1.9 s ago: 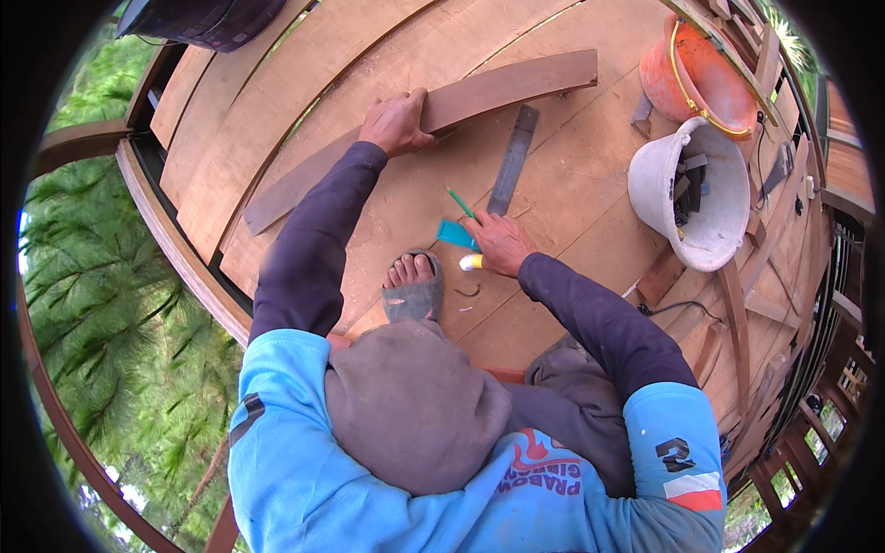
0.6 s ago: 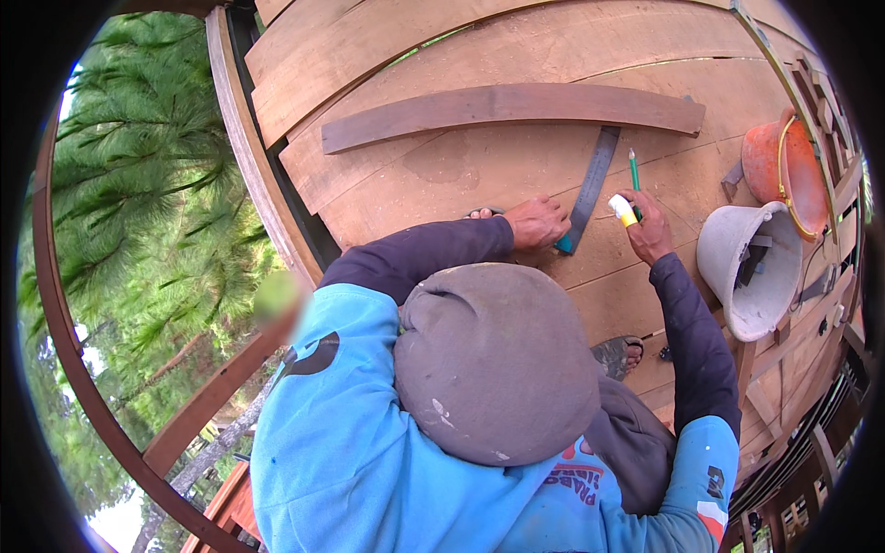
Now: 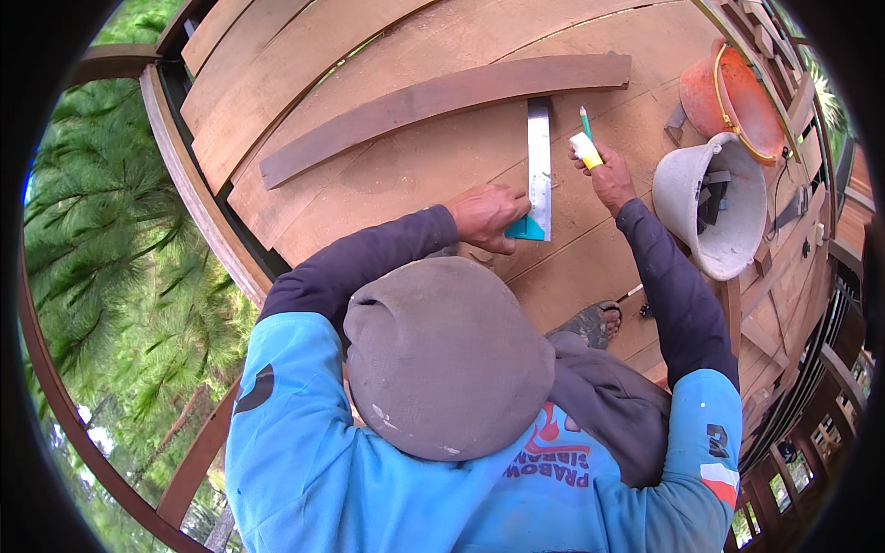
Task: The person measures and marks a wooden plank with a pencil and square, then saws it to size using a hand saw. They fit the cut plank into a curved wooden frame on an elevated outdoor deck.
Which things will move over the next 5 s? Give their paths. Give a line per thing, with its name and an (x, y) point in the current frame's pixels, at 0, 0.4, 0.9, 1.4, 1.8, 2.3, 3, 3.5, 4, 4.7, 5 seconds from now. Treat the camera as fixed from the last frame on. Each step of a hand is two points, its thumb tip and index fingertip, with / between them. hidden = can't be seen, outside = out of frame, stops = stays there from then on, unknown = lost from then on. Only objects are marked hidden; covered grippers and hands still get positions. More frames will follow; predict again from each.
long reddish-brown wooden plank: (442, 95) (442, 95) (486, 72) (491, 120) (534, 140) (525, 121) (434, 99) (447, 100) (444, 104) (445, 99) (437, 104)
try square with teal handle: (539, 196) (574, 62) (581, 78) (599, 68) (604, 64) (577, 74) (529, 81) (474, 91) (475, 98) stops
green pencil: (586, 127) (594, 70) (629, 112) (635, 106) (642, 106) (627, 110) (584, 97) (526, 102) (650, 69) (631, 58) (696, 22)
small dark grey block: hidden hidden hidden (613, 66) (613, 66) (613, 66) (613, 66) (613, 66) (604, 67) (617, 74) (680, 44)
short pale wooden offcut: hidden hidden hidden (537, 91) (549, 106) (506, 130) (464, 72) stops
left hand: (509, 236)/(515, 212) (527, 81)/(545, 80) (494, 93)/(479, 60) (508, 141)/(502, 105) (521, 165)/(549, 116) (509, 149)/(523, 99) (444, 120)/(408, 75) (461, 119)/(432, 63) (459, 117)/(439, 68) stops
right hand: (582, 153)/(571, 149) (610, 100)/(592, 92) (636, 132)/(621, 135) (641, 124)/(626, 123) (648, 123)/(633, 122) (631, 130)/(617, 132) (573, 121)/(559, 120) (518, 124)/(511, 122) (623, 68)/(628, 64) (620, 69)/(624, 63) (687, 41)/(686, 29)

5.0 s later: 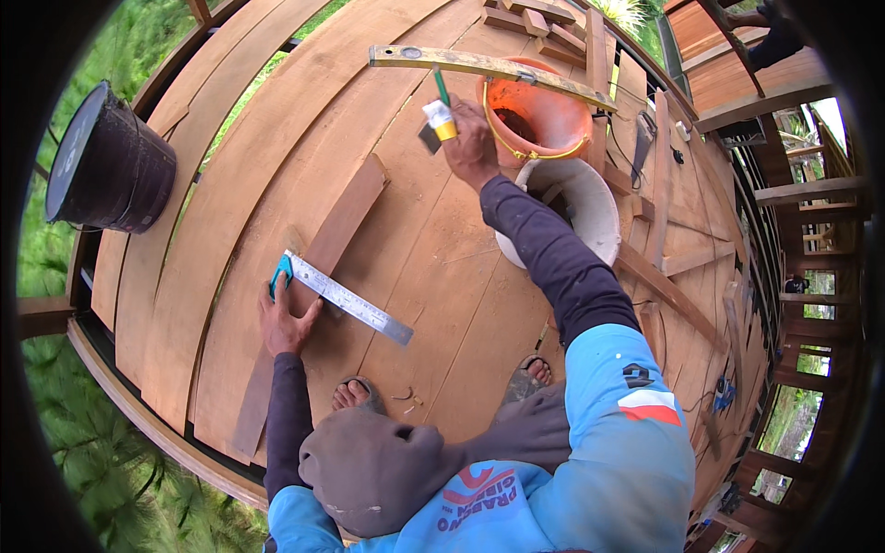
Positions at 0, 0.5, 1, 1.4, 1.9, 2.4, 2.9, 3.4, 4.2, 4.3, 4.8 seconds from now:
long reddish-brown wooden plank: (301, 293) (297, 298) (303, 308) (300, 308) (301, 313) (300, 308) (299, 306) (300, 300) stops
green pencil: (442, 90) (463, 92) (395, 222) (388, 242) (361, 200) (319, 182) (328, 210) (333, 221) stops
left hand: (315, 304)/(281, 275) (317, 300)/(282, 273) (295, 276)/(279, 279) (293, 273)/(285, 286) (290, 288)/(285, 293) (291, 279)/(284, 290) stops
right hand: (443, 118)/(439, 104) (479, 130)/(467, 113) (397, 246)/(394, 241) (391, 255)/(385, 256) (362, 226)/(360, 211) (327, 208)/(329, 182) (337, 193)/(329, 204) (337, 205)/(331, 216) stops

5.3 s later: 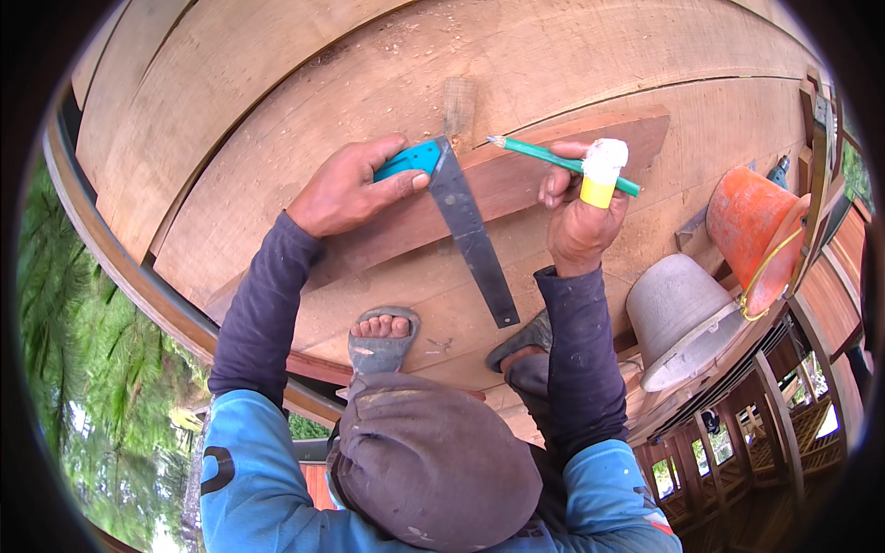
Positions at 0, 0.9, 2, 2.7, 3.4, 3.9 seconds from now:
long reddish-brown wooden plank: (422, 217) (418, 218) (419, 219) (417, 220) (396, 225) (381, 226)
try square with teal handle: (459, 205) (458, 206) (455, 201) (457, 202) (460, 207) (385, 67)
green pencil: (564, 162) (527, 219) (503, 231) (506, 245) (512, 230) (641, 241)
left hand: (427, 177)/(401, 175) (429, 179)/(408, 168) (427, 176)/(408, 166) (428, 174)/(408, 164) (431, 171)/(416, 153) (284, 92)/(307, 83)
right hand: (606, 156)/(558, 147) (521, 231)/(519, 198) (492, 248)/(490, 209) (495, 259)/(492, 223) (495, 240)/(498, 203) (625, 247)/(640, 216)

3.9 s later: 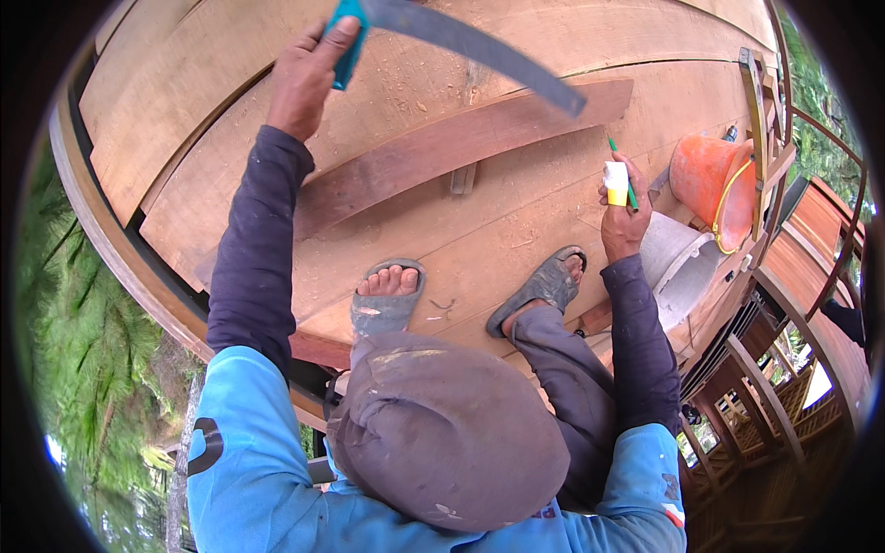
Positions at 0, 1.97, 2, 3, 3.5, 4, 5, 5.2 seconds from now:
long reddish-brown wooden plank: (408, 158) (440, 134) (437, 131) (435, 86) (547, 124) stops
try square with teal handle: (429, 26) outside stops
green pencil: (624, 173) (673, 279) (670, 277) (666, 258) (664, 248) stops
left hand: (351, 26)/(357, 33) (396, 150)/(380, 116) (400, 154)/(384, 119) (443, 115)/(429, 69) (533, 122)/(540, 74) (672, 234)/(677, 208) (716, 306)/(720, 297) (702, 300)/(707, 289)
right hand: (611, 182)/(620, 155) (675, 285)/(679, 274) (673, 284)/(678, 272) (669, 283)/(681, 268) (697, 348)/(704, 339) (609, 339)/(607, 335) (613, 330)/(622, 340) (612, 330)/(620, 339)

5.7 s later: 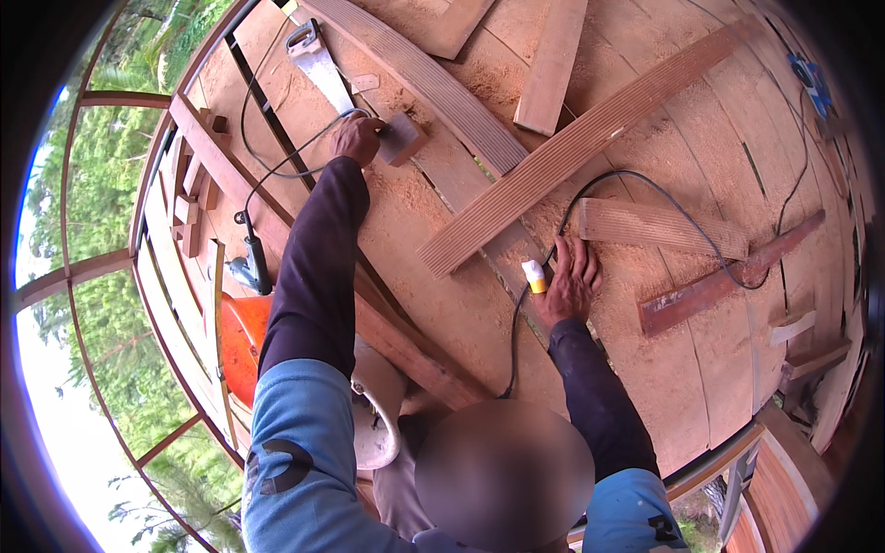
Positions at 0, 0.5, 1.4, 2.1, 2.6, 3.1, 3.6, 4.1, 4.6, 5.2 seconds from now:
long reddish-brown wooden plank: (335, 481) (335, 481) (335, 481) (335, 481) (335, 481) (335, 481) (335, 481) (335, 481) (335, 481) (357, 473)
hand saw: (322, 72) (322, 72) (305, 57) (233, 221) (299, 512) outside (401, 517) (398, 502) (392, 483) (368, 454)
left hand: (371, 131)/(382, 123) (363, 134)/(347, 135) (349, 115)/(343, 115) (208, 305)/(233, 298) (301, 527)/(310, 509) outside outside (353, 536)/(355, 531) (324, 496)/(323, 492) (342, 475)/(326, 472)
right hand: (542, 278)/(563, 237) (541, 277)/(565, 238) (539, 282)/(565, 240) (540, 264)/(568, 231) (538, 258)/(557, 229) (488, 338)/(457, 317) (477, 376)/(467, 365) (462, 406)/(459, 403) (441, 458)/(439, 458) (438, 454)/(435, 453)

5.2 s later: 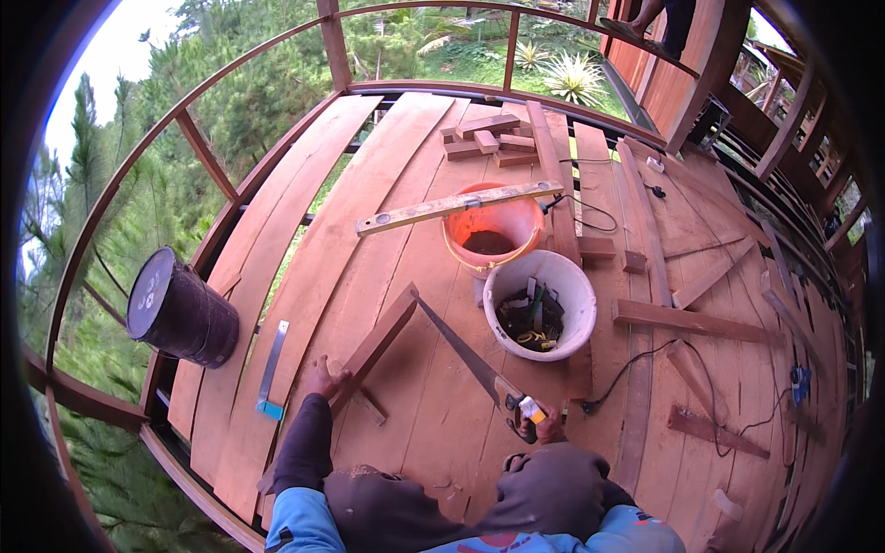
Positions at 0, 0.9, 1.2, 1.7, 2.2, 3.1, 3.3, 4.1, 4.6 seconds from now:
long reddish-brown wooden plank: (339, 391) (339, 379) (338, 360) (345, 363) (346, 378) (334, 396) (328, 406) (338, 386) (326, 375)
hand saw: (476, 364) hidden hidden (432, 355) (422, 366) (395, 391) (393, 398) (453, 368) (407, 363)
left hand: (345, 373)/(324, 355) (357, 386)/(341, 373) (358, 370)/(343, 360) (357, 374)/(343, 364) (354, 391)/(341, 381) (334, 385)/(323, 387) (309, 396)/(297, 394) (350, 396)/(330, 385) (335, 388)/(319, 379)

